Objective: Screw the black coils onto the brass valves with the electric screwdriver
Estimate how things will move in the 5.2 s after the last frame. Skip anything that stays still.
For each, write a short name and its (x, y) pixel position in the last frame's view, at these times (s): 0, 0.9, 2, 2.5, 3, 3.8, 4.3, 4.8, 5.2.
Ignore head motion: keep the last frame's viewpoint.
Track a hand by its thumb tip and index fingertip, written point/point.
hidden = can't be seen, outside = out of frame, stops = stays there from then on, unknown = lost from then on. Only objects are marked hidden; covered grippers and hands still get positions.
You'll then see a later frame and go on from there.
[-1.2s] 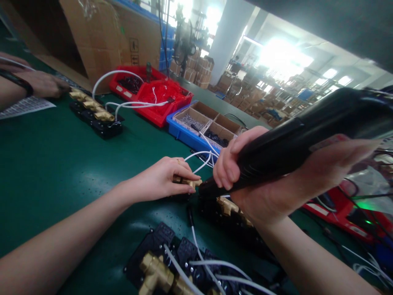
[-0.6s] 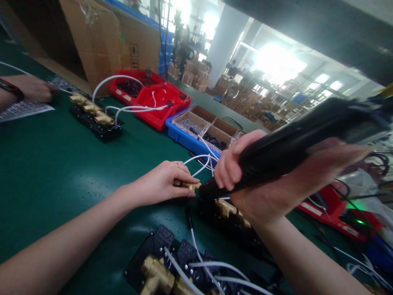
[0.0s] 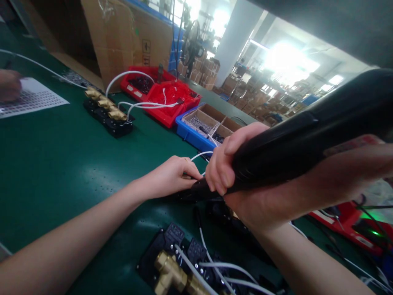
black electric screwdriver: hidden hidden (289, 155) hidden (296, 151) hidden hidden hidden hidden
row of brass valves with black coils and white wires: (232, 220) (232, 220) (231, 215) (230, 213) (230, 214) (225, 211) (212, 209) (210, 209) (251, 221)
left hand: (199, 185)/(196, 195) (196, 187)/(196, 196) (197, 185)/(198, 187) (193, 187)/(198, 180) (194, 190)/(199, 186) (192, 183)/(193, 189) (193, 185)/(178, 193) (195, 185)/(183, 193) (192, 189)/(198, 180)

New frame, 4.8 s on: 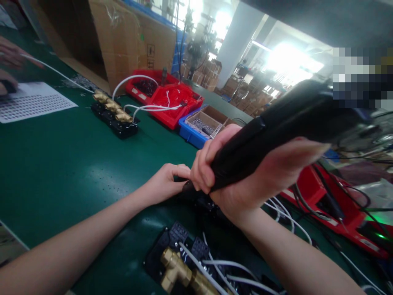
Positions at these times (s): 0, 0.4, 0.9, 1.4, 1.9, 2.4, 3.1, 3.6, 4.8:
black electric screwdriver: hidden hidden outside (331, 264) (341, 264) (351, 268) (363, 274) (386, 292) hidden
row of brass valves with black coils and white wires: (218, 212) (255, 224) (229, 213) (248, 219) (261, 223) (273, 238) (286, 243) (291, 262) (276, 232)
left hand: (202, 187)/(189, 195) (198, 191)/(203, 182) (198, 186)/(198, 174) (221, 199)/(218, 191) (231, 205)/(225, 197) (239, 227)/(239, 211) (281, 233)/(275, 232) (280, 233)/(270, 229) outside/(328, 286)

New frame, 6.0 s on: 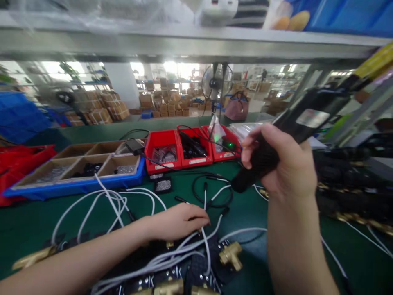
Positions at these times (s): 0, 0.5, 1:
black electric screwdriver: (294, 131) (300, 127) (302, 127)
row of brass valves with black coils and white wires: (114, 238) (131, 236) (134, 245)
left hand: (211, 222)/(211, 231) (216, 231)/(218, 220) outside

